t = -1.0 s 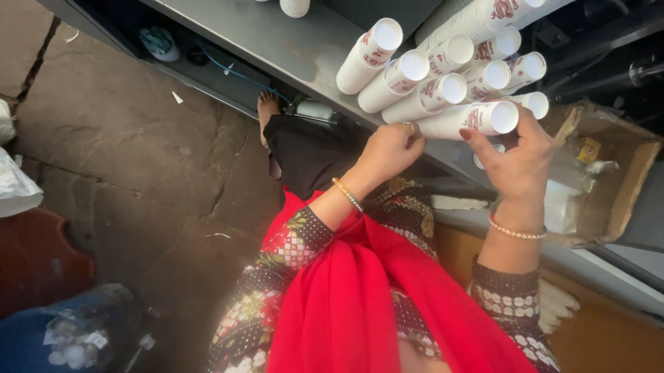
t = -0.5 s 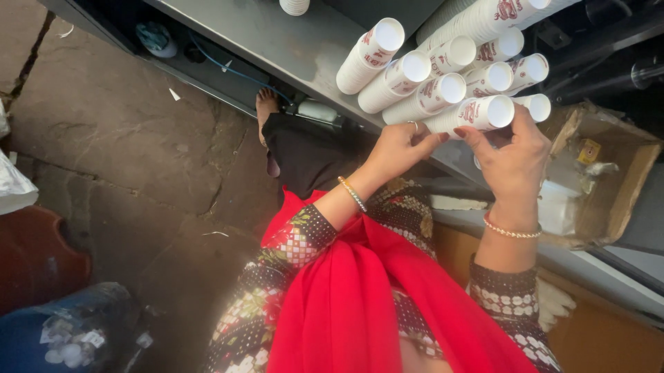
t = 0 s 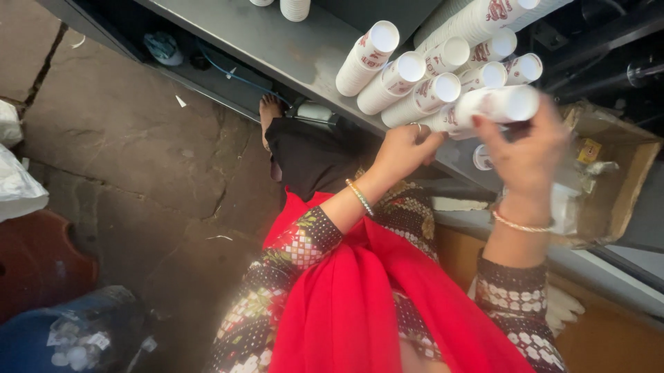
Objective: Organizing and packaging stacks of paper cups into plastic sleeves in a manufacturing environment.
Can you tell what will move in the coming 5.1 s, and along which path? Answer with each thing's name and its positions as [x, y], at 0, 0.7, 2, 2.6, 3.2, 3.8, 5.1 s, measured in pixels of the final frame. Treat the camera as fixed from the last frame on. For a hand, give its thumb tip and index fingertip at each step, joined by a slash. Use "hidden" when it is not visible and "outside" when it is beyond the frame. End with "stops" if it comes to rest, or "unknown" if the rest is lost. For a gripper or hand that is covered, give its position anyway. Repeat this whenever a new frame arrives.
stack of white printed paper cups: [441, 120] [501, 104] [501, 104] [501, 104] [501, 104] [501, 104] hidden
short stack of white printed paper cups: [498, 106] [494, 157] [541, 127] [519, 103] [516, 98] [412, 155] hidden
stack of white printed paper cups: [295, 8] [295, 8] [435, 139] [465, 117] [466, 111] [443, 115] hidden
tall stack of white printed paper cups: [261, 2] [261, 2] [261, 2] [261, 2] [261, 2] [261, 2] outside
left hand: [443, 137]/[430, 154] [447, 139]/[442, 139] [398, 164]/[392, 132] [427, 139]/[413, 141] [446, 129]/[436, 148] [305, 49]/[301, 58] [425, 167]/[424, 136]
right hand: [479, 117]/[511, 100] [476, 168]/[498, 146] [510, 147]/[539, 110] [473, 125]/[503, 89] [469, 123]/[494, 88] [397, 175]/[406, 143] [567, 161]/[632, 105]

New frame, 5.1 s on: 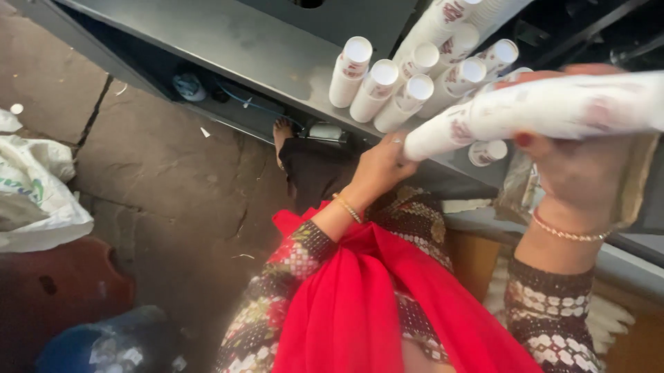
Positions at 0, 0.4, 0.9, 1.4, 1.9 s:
tall stack of white printed paper cups: [529, 112] [499, 109] [501, 102] [530, 100] [462, 134]
left hand: [413, 163]/[409, 134] [418, 154]/[408, 142] [430, 139]/[420, 158] [428, 142]/[418, 158] [406, 153]/[407, 153]
right hand: [512, 133]/[565, 74] [458, 138]/[479, 100] [457, 134]/[475, 97] [482, 114]/[503, 86] [429, 159]/[453, 138]

